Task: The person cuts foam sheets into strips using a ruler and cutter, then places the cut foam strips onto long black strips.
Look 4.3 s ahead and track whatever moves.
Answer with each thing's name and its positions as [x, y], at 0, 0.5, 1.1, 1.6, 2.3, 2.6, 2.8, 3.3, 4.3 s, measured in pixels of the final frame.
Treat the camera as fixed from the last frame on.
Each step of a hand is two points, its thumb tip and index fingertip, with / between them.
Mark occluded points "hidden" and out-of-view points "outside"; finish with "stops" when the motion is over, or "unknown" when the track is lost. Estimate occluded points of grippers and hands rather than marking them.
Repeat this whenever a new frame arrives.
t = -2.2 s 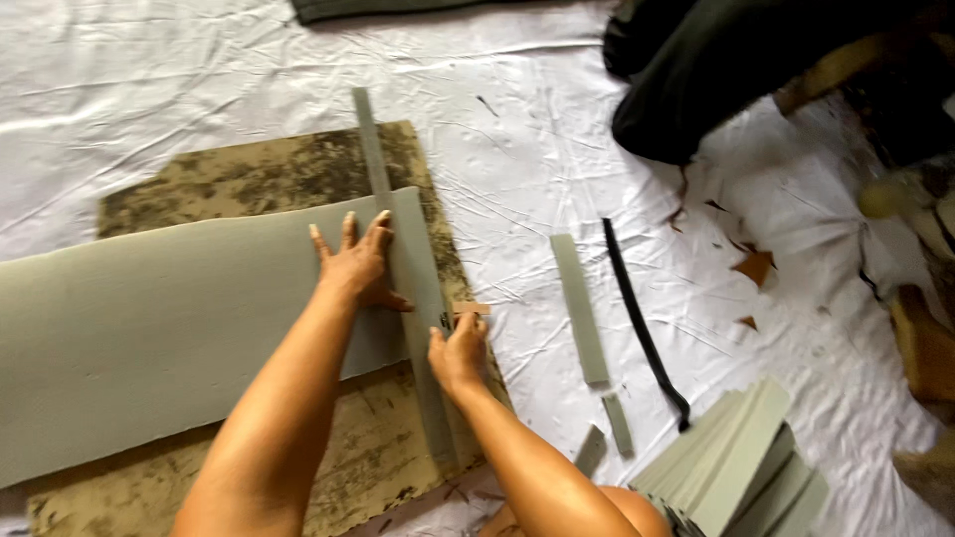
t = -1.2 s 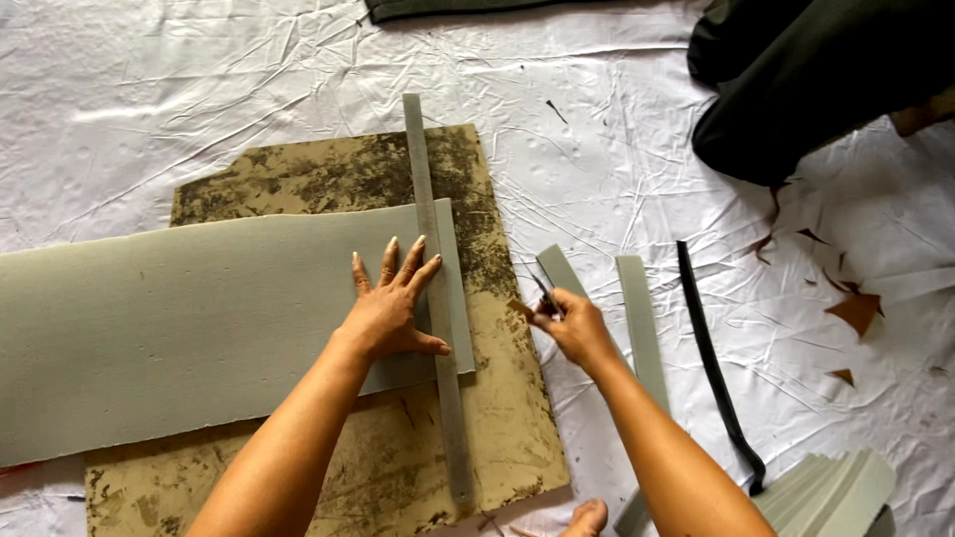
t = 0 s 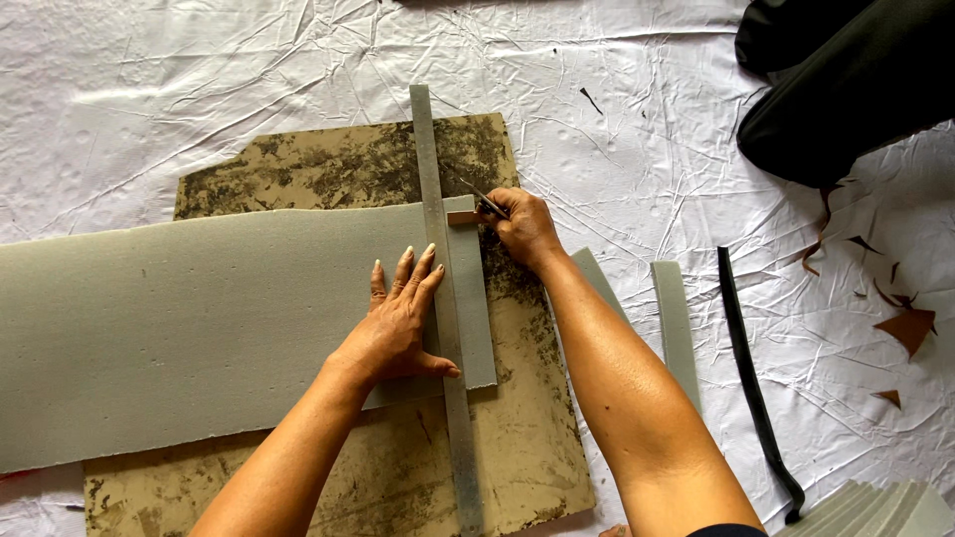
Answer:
dark-handled cutter knife: [486, 200] [484, 202] [507, 336] [500, 335] [480, 229] [444, 225] [442, 227] [467, 433] [701, 362]
small tan spacer piece: [464, 218] [463, 218] [479, 352] [480, 350] hidden hidden hidden [507, 309] [507, 309]
grey foam strip: hidden hidden hidden hidden hidden hidden hidden [468, 300] [650, 305]
left hand: [457, 382]/[441, 271] [458, 382]/[443, 271] [452, 384]/[441, 274] [455, 380]/[442, 272] [451, 383]/[441, 275] [441, 362]/[438, 270] [427, 339]/[437, 272] [445, 372]/[438, 270] [454, 386]/[442, 270]
right hand: [486, 215]/[479, 210] [487, 217]/[482, 215] [514, 352]/[503, 348] [512, 352]/[500, 344] [486, 253]/[483, 244] [447, 246]/[451, 203] [448, 252]/[449, 206] [474, 474]/[476, 405] [663, 368]/[691, 370]

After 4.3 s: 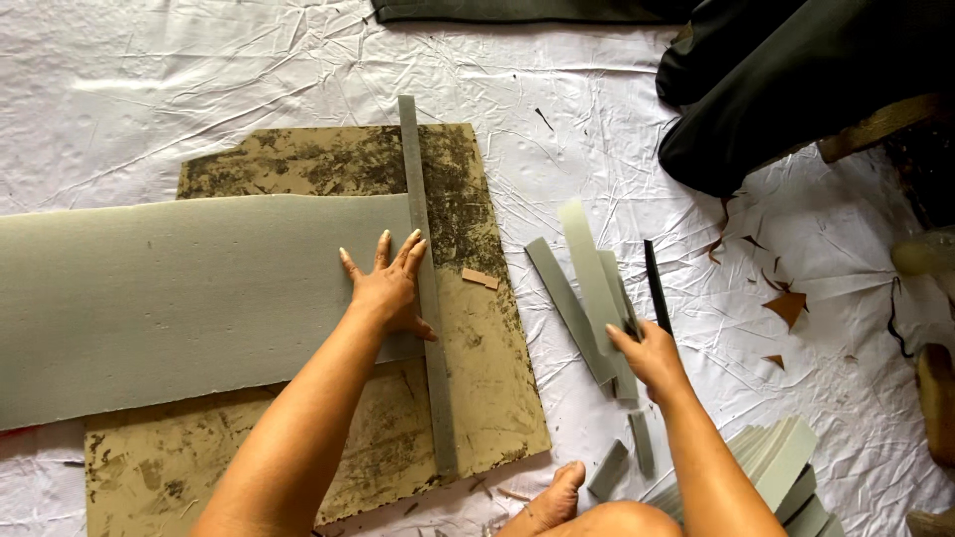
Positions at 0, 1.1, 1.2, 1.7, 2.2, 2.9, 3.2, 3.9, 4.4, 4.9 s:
long metal ruler: [427, 286] [396, 285] stops
dark-handled cutter knife: [631, 321] [455, 302] [449, 301] [443, 306] [445, 303] [440, 195] [438, 196] [452, 216] [447, 305] [454, 305]
small tan spacer piece: [480, 279] [435, 315] [434, 316] [429, 318] [430, 315] [417, 212] [416, 210] [424, 225] [430, 325] [433, 318]
left hand: [435, 342]/[425, 246] [401, 345]/[396, 249] [401, 346]/[397, 249] [402, 346]/[398, 249] [404, 345]/[398, 248] [403, 344]/[394, 245] [403, 344]/[395, 244] [402, 343]/[395, 245] [399, 341]/[396, 247] [399, 335]/[395, 246]
right hand: [603, 326]/[625, 329] [450, 317]/[451, 313] [446, 318]/[449, 312] [451, 322]/[449, 315] [455, 313]/[449, 309] [433, 208]/[430, 200] [434, 209]/[429, 201] [441, 233]/[437, 227] [456, 328]/[445, 318] [464, 321]/[453, 309]

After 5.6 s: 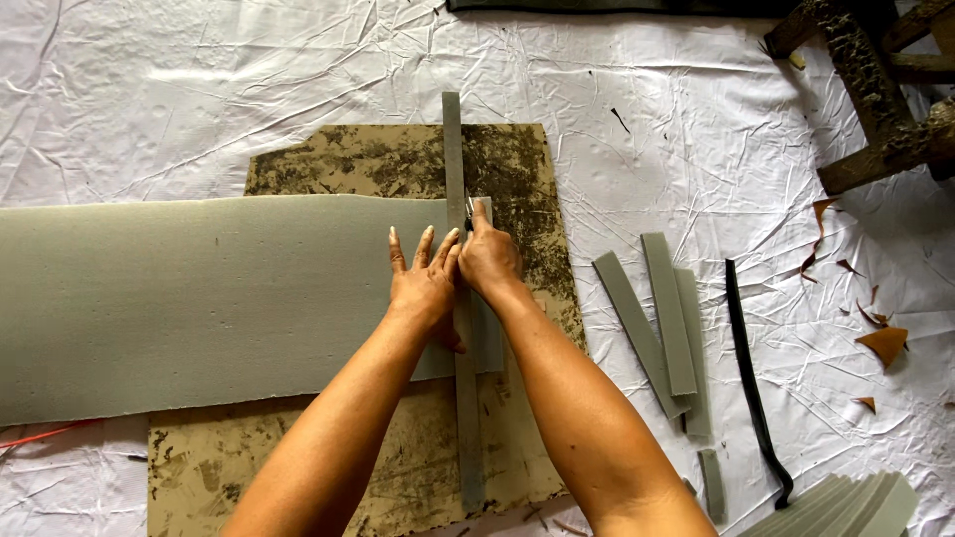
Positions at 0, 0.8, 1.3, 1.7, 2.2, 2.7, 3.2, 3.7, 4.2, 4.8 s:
dark-handled cutter knife: [470, 213] [483, 451] [497, 334] [696, 326] [679, 325] [655, 342] [711, 361] [727, 366] outside outside
small tan spacer piece: [511, 318] [527, 300] stops
grey foam strip: [636, 331] [636, 331] [636, 331] [636, 331] [635, 302] [636, 315] hidden hidden hidden hidden
grey foam strip: hidden [488, 287] [488, 271] [675, 296] [672, 291] [656, 308] hidden hidden hidden hidden
bunch of grey foam strips: hidden hidden hidden hidden hidden hidden [722, 339] [747, 341] outside outside
left hand: [453, 342]/[462, 248] [463, 360]/[460, 244] [449, 353]/[454, 247] [454, 350]/[458, 244] [453, 352]/[456, 244] [457, 351]/[457, 244] [457, 350]/[458, 244] [445, 339]/[448, 238] [697, 530]/[682, 535] outside
right hand: [472, 235]/[477, 203] [487, 489]/[498, 428] [485, 338]/[504, 332] [679, 335]/[689, 340] [655, 343]/[686, 339] [641, 363]/[665, 357] [689, 375]/[714, 374] [705, 383]/[726, 378] outside outside

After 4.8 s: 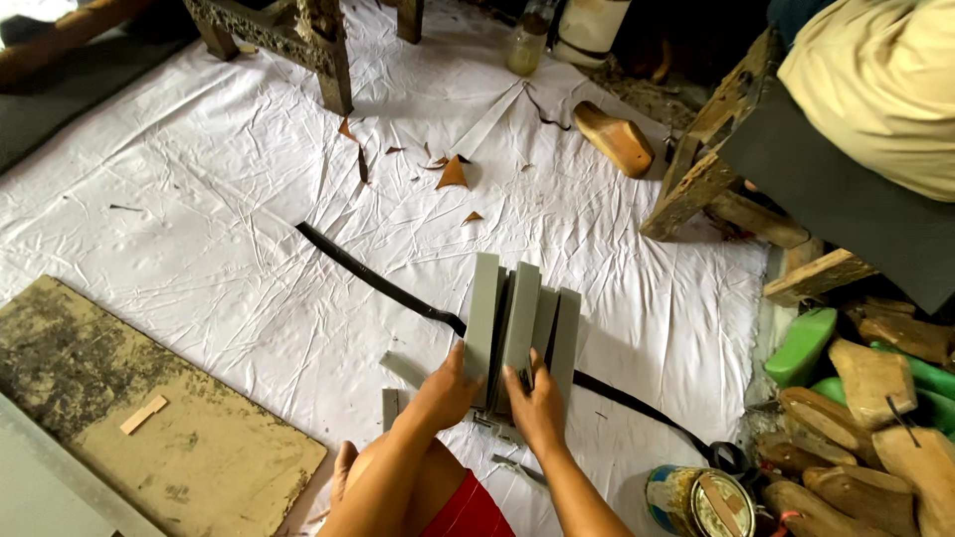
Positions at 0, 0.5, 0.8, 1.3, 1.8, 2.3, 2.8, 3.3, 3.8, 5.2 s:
long metal ruler: [63, 471] [63, 471] [63, 471] [62, 500] [33, 518] [35, 515] [33, 512] [38, 509] [42, 508] [63, 504]
dark-handled cutter knife: [525, 376] [539, 370] [460, 343] [172, 389] [131, 436] [99, 465] [97, 467] [90, 443] [38, 387] [4, 423]
small tan spacer piece: [143, 415] [143, 415] [143, 415] [143, 419] [103, 483] [85, 505] [85, 504] [54, 483] [14, 429] [25, 398]
bunch of grey foam strips: [518, 331] [517, 328] [485, 331] hidden hidden hidden hidden hidden hidden hidden
left hand: [480, 377]/[461, 343] [477, 390]/[460, 338] [236, 439]/[205, 407] [100, 532]/[49, 485] outside/[14, 521] outside/[23, 521] outside/[19, 517] outside/[24, 513] outside/[28, 512] [65, 529]/outside
right hand: [506, 369]/[533, 350] [518, 371]/[541, 353] [439, 350]/[449, 326] [177, 412]/[167, 391] [132, 463]/[125, 453] [112, 486]/[106, 481] [114, 484]/[111, 480] [88, 460]/[77, 458] [42, 408]/[28, 407] [24, 438]/[29, 426]

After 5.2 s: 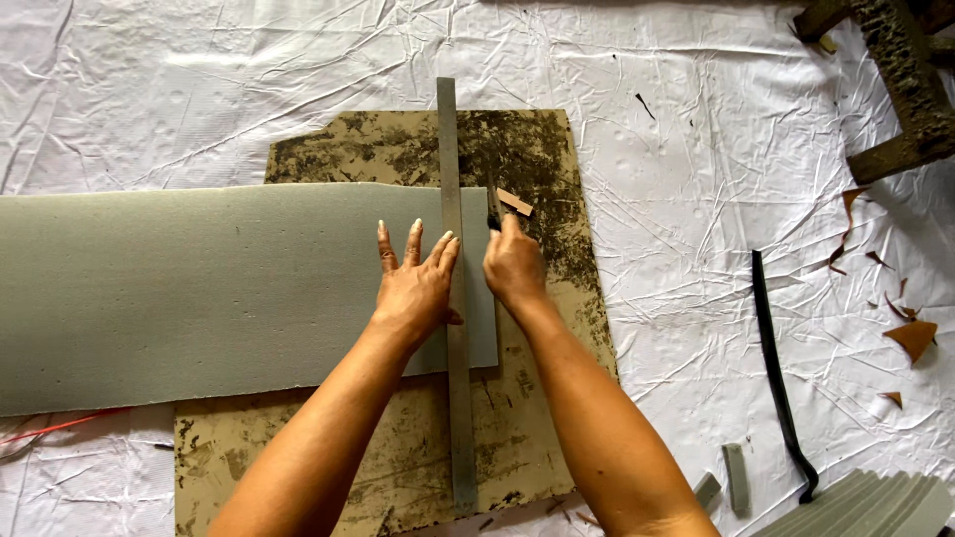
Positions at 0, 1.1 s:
dark-handled cutter knife: [494, 210] [482, 481]
right hand: [497, 235]/[497, 225] [487, 503]/[506, 447]

